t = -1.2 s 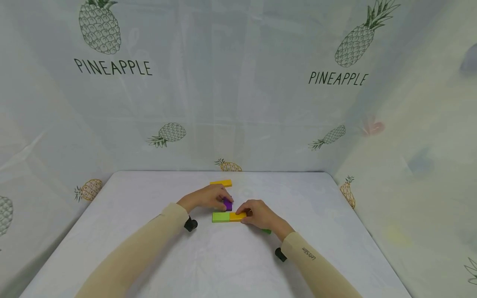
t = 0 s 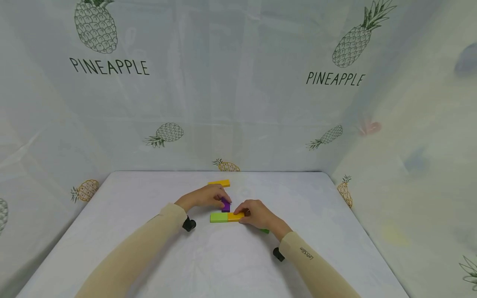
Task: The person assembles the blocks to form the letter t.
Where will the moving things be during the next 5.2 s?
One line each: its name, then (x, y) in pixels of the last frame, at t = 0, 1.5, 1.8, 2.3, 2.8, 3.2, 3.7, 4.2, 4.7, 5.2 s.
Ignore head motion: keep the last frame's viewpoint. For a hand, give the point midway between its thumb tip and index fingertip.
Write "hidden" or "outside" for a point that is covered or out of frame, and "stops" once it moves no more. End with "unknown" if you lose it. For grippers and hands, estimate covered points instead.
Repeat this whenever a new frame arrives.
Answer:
left hand: (227, 207) (229, 210) (229, 210) (229, 210) (229, 210) (229, 209) (228, 207) (225, 196) (220, 189) (219, 187)

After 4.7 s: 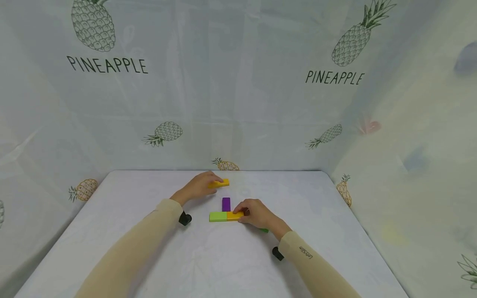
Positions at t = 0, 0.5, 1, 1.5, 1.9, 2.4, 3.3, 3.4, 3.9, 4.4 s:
long yellow block: (219, 183) (219, 183) (219, 183) (219, 183) (219, 184) (215, 185) (205, 189) (206, 190) (204, 194) (202, 205)
left hand: (219, 189) (219, 187) (219, 187) (218, 187) (217, 188) (214, 188) (203, 193) (203, 194) (201, 200) (200, 212)

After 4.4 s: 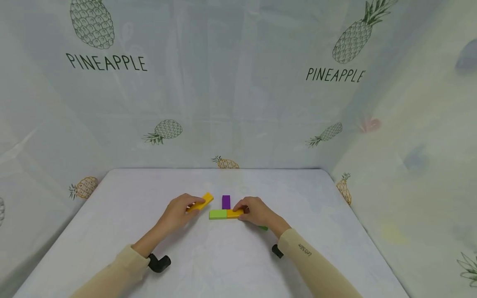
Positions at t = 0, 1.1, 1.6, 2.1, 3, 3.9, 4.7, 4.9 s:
long yellow block: (202, 203) (206, 219) (212, 225) (219, 230) (221, 232) stops
left hand: (200, 210) (207, 226) (214, 232) (222, 237) (225, 239) (226, 242) (221, 244) (221, 245)

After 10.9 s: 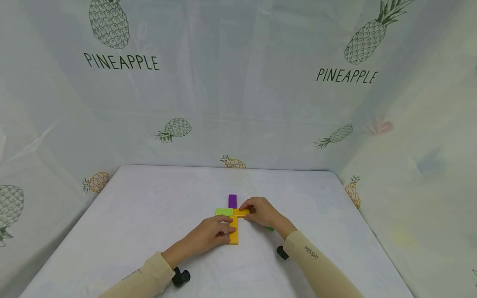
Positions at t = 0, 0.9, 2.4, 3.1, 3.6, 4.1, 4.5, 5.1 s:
right hand: (242, 217) (242, 217) (253, 220) (272, 226) (275, 231) stops

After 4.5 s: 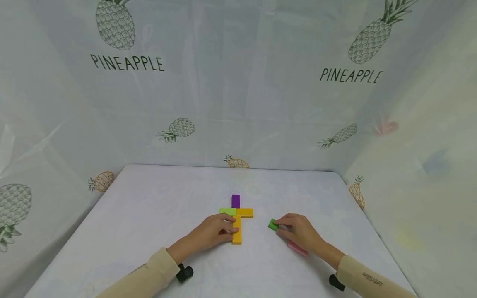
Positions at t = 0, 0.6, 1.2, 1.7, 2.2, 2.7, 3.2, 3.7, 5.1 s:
small green block: (274, 225) (274, 225) (269, 229) (261, 238) (252, 244) (246, 248) (242, 250) stops
right hand: (277, 231) (276, 231) (273, 235) (265, 244) (255, 251) (248, 255) (244, 258) stops

